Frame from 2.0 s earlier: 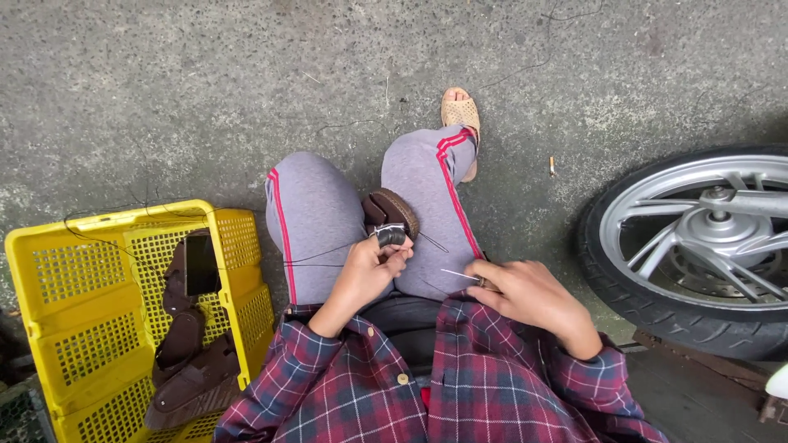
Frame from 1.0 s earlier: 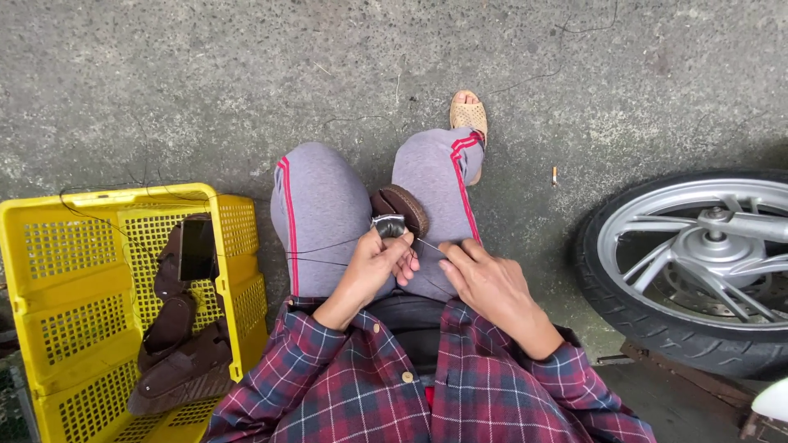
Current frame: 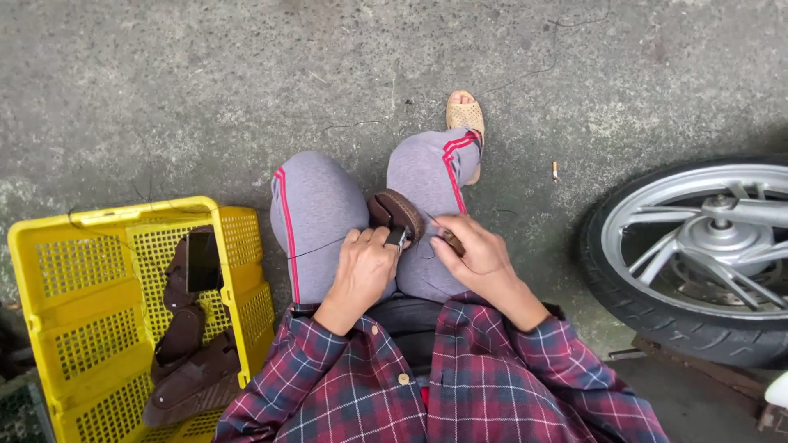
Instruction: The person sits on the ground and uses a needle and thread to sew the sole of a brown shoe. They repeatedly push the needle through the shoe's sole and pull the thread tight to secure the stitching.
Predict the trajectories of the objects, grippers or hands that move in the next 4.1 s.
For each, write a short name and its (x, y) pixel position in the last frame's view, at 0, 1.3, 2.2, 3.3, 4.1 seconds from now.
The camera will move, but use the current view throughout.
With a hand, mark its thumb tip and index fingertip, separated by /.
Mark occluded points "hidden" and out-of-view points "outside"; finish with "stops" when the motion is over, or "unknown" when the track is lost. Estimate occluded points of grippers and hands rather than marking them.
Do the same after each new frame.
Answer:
wooden-handled stitching awl: (449, 237) (454, 233) (455, 268) (449, 233) (445, 232)
black thread: (318, 249) (414, 223) (317, 242) (255, 261) (278, 255)
left hand: (404, 242)/(392, 255) (404, 181)/(399, 213) (174, 226)/(199, 232) (370, 229)/(366, 212) (418, 220)/(390, 215)
right hand: (435, 243)/(433, 223) (432, 247)/(434, 245) (461, 278)/(434, 253) (452, 247)/(424, 227) (453, 245)/(423, 226)

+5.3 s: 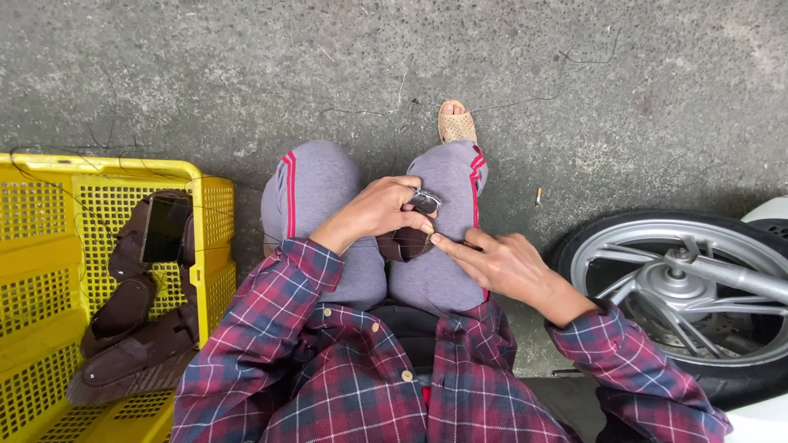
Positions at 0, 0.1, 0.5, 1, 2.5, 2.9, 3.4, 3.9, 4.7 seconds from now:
wooden-handled stitching awl: (462, 246) (462, 248) (461, 258) (468, 268) (473, 270) (521, 280) (483, 274) (481, 277) (487, 272)
black thread: (271, 231) (271, 231) (306, 252) (339, 252) (340, 254) (343, 256) (312, 245) (332, 245) (334, 244)
left hand: (436, 234)/(407, 214) (435, 234)/(407, 214) (427, 263)/(400, 261) (420, 280)/(407, 287) (424, 267)/(421, 271) (436, 263)/(437, 264) (409, 256)/(396, 265) (426, 263)/(421, 253) (424, 259)/(422, 257)
right hand: (458, 255)/(434, 243) (456, 258)/(434, 245) (455, 274)/(438, 255) (462, 281)/(445, 259) (470, 283)/(443, 254) (528, 303)/(485, 270) (461, 277)/(462, 261) (456, 279)/(459, 274) (465, 277)/(465, 275)

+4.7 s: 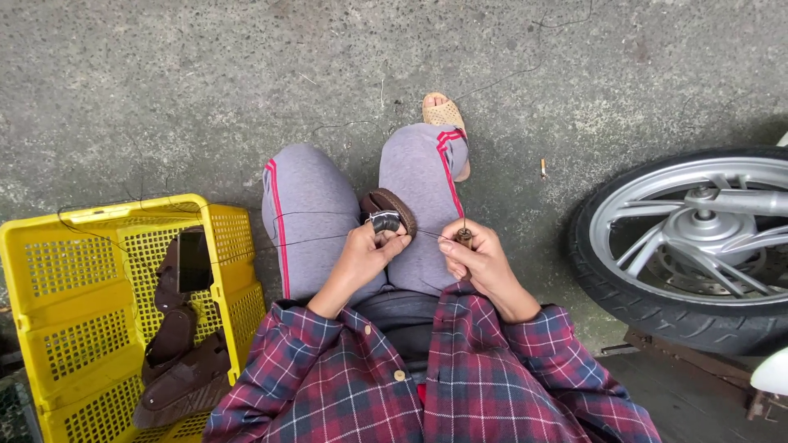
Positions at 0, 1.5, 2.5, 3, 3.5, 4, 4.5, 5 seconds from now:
wooden-handled stitching awl: (463, 236) (459, 254) (444, 242) (437, 236) (434, 237) (435, 223) (440, 223) (436, 235)
black thread: (320, 237) (314, 246) (439, 231) (316, 220) (294, 219) (301, 199) (391, 206) (311, 238)
left hand: (407, 238)/(405, 236) (392, 234)/(395, 246) (402, 238)/(389, 224) (406, 244)/(391, 253) (340, 206)/(358, 218) (364, 107)/(382, 125) (356, 125)/(373, 149) (189, 206)/(208, 209)
right hand: (441, 245)/(443, 244) (441, 254)/(429, 242) (623, 183)/(602, 176) (425, 239)/(421, 230) (422, 250)/(420, 239) (420, 235)/(418, 231) (420, 238)/(421, 234) (445, 250)/(426, 225)

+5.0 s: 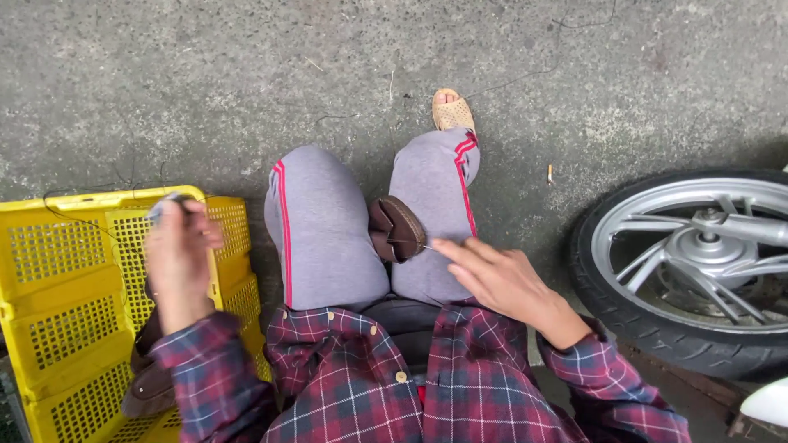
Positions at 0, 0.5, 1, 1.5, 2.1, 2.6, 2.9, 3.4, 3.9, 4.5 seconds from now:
brown shoe: (396, 229) (396, 229) (402, 235) (404, 238) (400, 241) (411, 274) (408, 250) (407, 244) (404, 249) (403, 252)
wooden-handled stitching awl: (448, 252) (451, 245) (452, 243) (460, 243) (453, 239) (459, 294) (460, 281) (461, 276) (459, 278) (476, 291)
black thread: (314, 240) (266, 231) (297, 235) (291, 233) (291, 233) (291, 233) (319, 241) (328, 245) (325, 256) (327, 260)
left hand: (188, 208)/(209, 211) (368, 221)/(353, 220) (410, 228)/(385, 231) (415, 225)/(392, 225) (417, 229)/(389, 220) (436, 275)/(411, 265) (419, 281)/(396, 281) (407, 289)/(387, 292) (416, 276)/(416, 281) (425, 281)/(424, 266)
right hand: (457, 268)/(439, 242) (453, 257)/(430, 236) (454, 257)/(426, 237) (474, 259)/(434, 238) (451, 252)/(425, 242) (458, 306)/(442, 292) (460, 293)/(438, 275) (457, 288)/(436, 269) (458, 290)/(434, 271) (490, 310)/(449, 286)

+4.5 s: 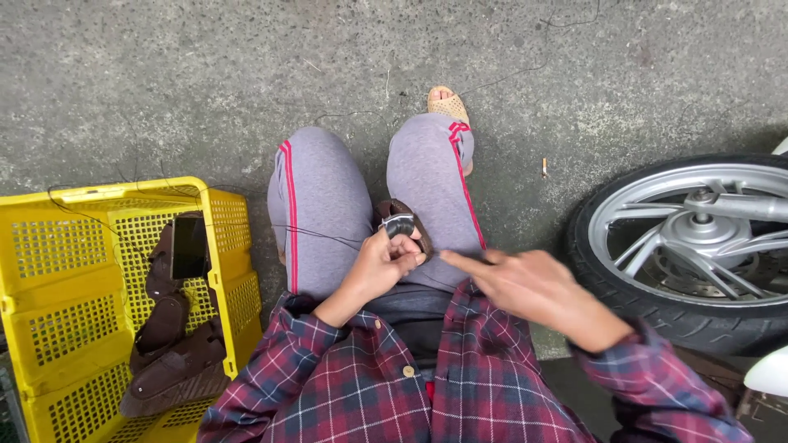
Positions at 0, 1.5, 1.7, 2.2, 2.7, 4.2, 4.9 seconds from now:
wooden-handled stitching awl: (474, 260) (446, 270) (472, 276) (616, 237) (784, 191) (461, 248) (468, 246)
black thread: (327, 236) (328, 244) (322, 249) (455, 246) (444, 259) (453, 180) (438, 191)
left hand: (424, 257)/(423, 241) (414, 257)/(416, 263) (410, 255)/(411, 267) (416, 258)/(400, 249) (420, 261)/(398, 266) (421, 184)/(411, 198) (414, 239)/(423, 254)
right hand: (488, 277)/(448, 257) (449, 281)/(440, 269) (473, 273)/(453, 263) (502, 240)/(499, 220) (738, 167)/(738, 194) (437, 257)/(439, 256) (443, 255)/(442, 254)

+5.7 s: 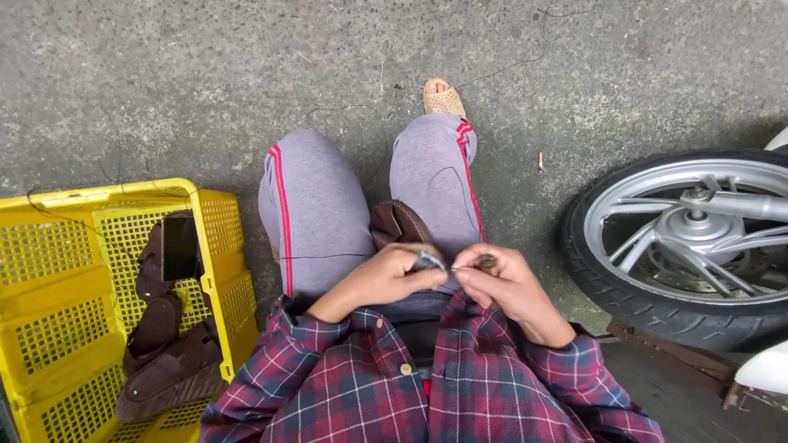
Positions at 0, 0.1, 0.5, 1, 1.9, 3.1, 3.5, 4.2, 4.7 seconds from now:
wooden-handled stitching awl: (485, 262) (495, 268) (480, 281) (467, 257) (458, 259) (461, 251) (461, 253) (462, 254) (475, 259)
black thread: (446, 203) (452, 203) (351, 251) (322, 221) (290, 198) (300, 232) (313, 234) (321, 252) (324, 255)
left hand: (441, 272)/(432, 285) (413, 262)/(410, 275) (300, 240)/(320, 273) (202, 206)/(202, 210) (346, 240)/(348, 230) (427, 241)/(400, 233) (418, 254)/(395, 264) (417, 257)/(415, 261) (428, 267)/(429, 251)
right hand: (458, 274)/(456, 270) (469, 276)/(465, 263) (469, 294)/(453, 255) (465, 273)/(448, 240) (463, 272)/(435, 251) (459, 265)/(435, 256) (454, 268)/(435, 256) (462, 267)/(436, 250) (493, 276)/(449, 259)

